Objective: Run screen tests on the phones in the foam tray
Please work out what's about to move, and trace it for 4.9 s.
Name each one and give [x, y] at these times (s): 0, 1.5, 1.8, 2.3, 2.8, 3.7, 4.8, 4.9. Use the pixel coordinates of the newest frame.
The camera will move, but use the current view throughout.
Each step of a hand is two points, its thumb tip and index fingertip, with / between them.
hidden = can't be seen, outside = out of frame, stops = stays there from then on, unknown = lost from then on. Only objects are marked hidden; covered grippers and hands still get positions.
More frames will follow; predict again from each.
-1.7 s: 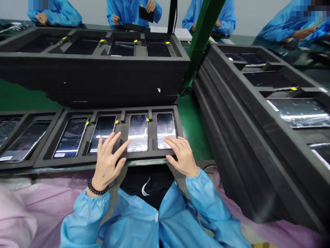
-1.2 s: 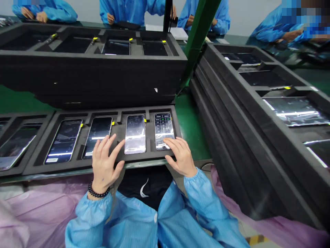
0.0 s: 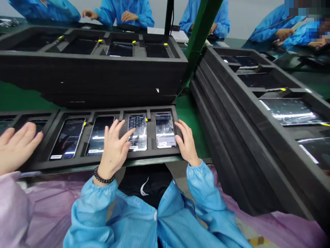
black foam tray with four phones: [112, 135] [142, 132] [136, 131] [131, 108] [129, 105] [135, 107] stops
left hand: [129, 142]/[135, 130] [75, 130]/[75, 132] [58, 136]/[55, 131] [50, 121]/[42, 116] [62, 112]/[41, 103] [73, 110]/[36, 95] [65, 123]/[65, 105] [56, 114]/[59, 98]
right hand: [176, 135]/[174, 123] [195, 129]/[199, 117] [199, 126]/[195, 116] [202, 112]/[196, 105] [181, 110]/[182, 100] [131, 117]/[123, 105] [120, 125]/[124, 131] [118, 118]/[116, 119]

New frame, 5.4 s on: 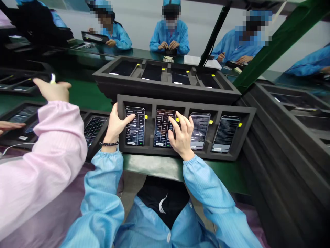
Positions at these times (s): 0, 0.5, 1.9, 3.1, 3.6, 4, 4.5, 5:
left hand: [134, 114]/[125, 102] [123, 110]/[127, 102] [157, 142]/[160, 126] [143, 155]/[150, 140] [122, 124]/[115, 112] unknown
right hand: [170, 130]/[167, 118] [164, 125]/[161, 116] [175, 140]/[171, 132] [166, 155]/[162, 149] [159, 143]/[157, 142] [144, 124]/[140, 114] [141, 125]/[137, 115] [146, 137]/[141, 131]

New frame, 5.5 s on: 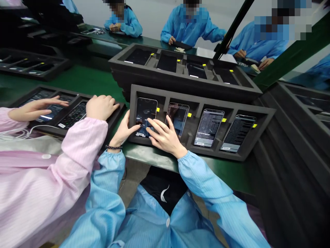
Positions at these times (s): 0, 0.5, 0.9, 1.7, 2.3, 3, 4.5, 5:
left hand: [142, 125]/[136, 109] [139, 133]/[135, 113] unknown
right hand: [151, 135]/[147, 129] [149, 143]/[147, 139] [160, 143]/[158, 142] [174, 131]/[170, 125] [170, 117]/[168, 107] [180, 118]/[178, 109] [184, 137]/[182, 127] [180, 147]/[178, 145]

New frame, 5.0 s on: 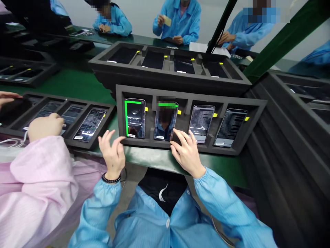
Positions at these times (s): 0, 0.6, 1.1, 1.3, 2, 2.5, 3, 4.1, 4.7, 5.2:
left hand: [120, 144]/[125, 137] [110, 133]/[121, 127] [110, 133]/[120, 127] [110, 133]/[121, 127] [111, 133]/[120, 126] [142, 115]/[143, 101] [141, 143]/[145, 135] [144, 116]/[144, 101] [141, 122]/[148, 111] [110, 125]/[127, 120]
right hand: [171, 145]/[170, 144] [175, 122]/[174, 110] [171, 144]/[170, 143] [166, 129]/[163, 120] [158, 121]/[156, 109] [155, 147]/[154, 143] [178, 147]/[173, 143] [189, 147]/[182, 142] [189, 146]/[182, 142] [139, 146]/[136, 141]

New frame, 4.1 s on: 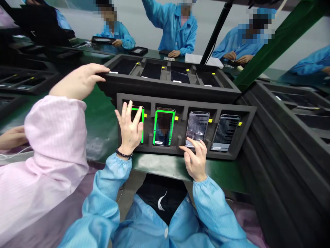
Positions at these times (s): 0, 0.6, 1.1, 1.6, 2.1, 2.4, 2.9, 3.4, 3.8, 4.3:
left hand: [143, 122]/[144, 108] [141, 127]/[147, 117] [110, 131]/[127, 126] [110, 130]/[128, 126] [109, 130]/[128, 127] [109, 129]/[127, 127] [109, 129]/[126, 129] stops
right hand: [187, 152]/[180, 147] [187, 151]/[180, 148] [138, 152]/[135, 146] [130, 149]/[127, 144] [142, 147]/[144, 146] [132, 150]/[129, 145] [126, 149]/[125, 145] [159, 122]/[157, 116] [158, 118]/[156, 115] [158, 118]/[156, 113]

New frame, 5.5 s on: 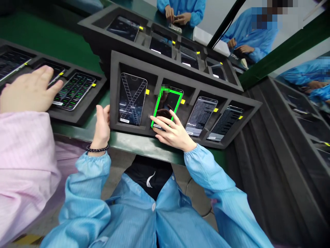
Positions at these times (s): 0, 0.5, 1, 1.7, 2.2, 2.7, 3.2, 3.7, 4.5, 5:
right hand: [156, 134]/[153, 131] [158, 135]/[152, 128] [172, 127]/[169, 113] [156, 135]/[153, 128] [155, 133]/[152, 127] [155, 135]/[151, 129] [154, 133]/[150, 128] [155, 134]/[150, 128] [156, 133]/[150, 128] [158, 135]/[153, 129]

